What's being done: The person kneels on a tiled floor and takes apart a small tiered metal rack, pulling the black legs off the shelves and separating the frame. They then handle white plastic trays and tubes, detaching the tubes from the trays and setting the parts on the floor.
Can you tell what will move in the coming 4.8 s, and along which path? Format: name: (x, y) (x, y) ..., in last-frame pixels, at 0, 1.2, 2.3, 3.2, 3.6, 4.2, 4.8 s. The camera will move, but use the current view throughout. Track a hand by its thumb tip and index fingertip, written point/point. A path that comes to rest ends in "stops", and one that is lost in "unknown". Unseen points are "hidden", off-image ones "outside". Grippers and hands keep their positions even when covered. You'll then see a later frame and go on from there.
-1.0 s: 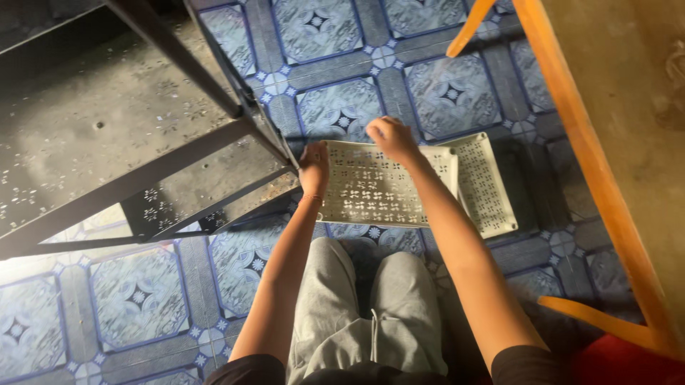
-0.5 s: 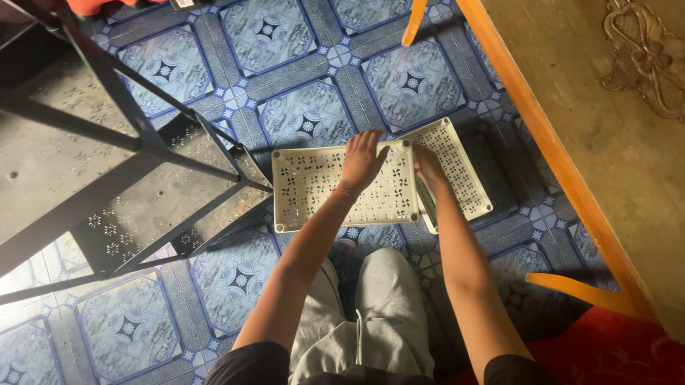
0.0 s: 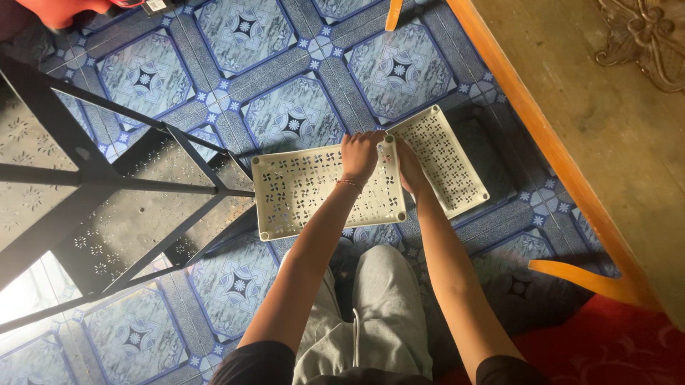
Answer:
left hand: (373, 141)/(385, 136) (378, 139)/(381, 135) (403, 218)/(397, 198) (392, 216)/(398, 213) (391, 215)/(396, 214) (390, 221)/(394, 218) (438, 227)/(432, 212)
right hand: (394, 141)/(385, 141) (382, 116)/(390, 138) (412, 194)/(404, 197) (395, 171)/(398, 190) (387, 171)/(398, 195) (386, 179)/(395, 200) (423, 189)/(431, 186)

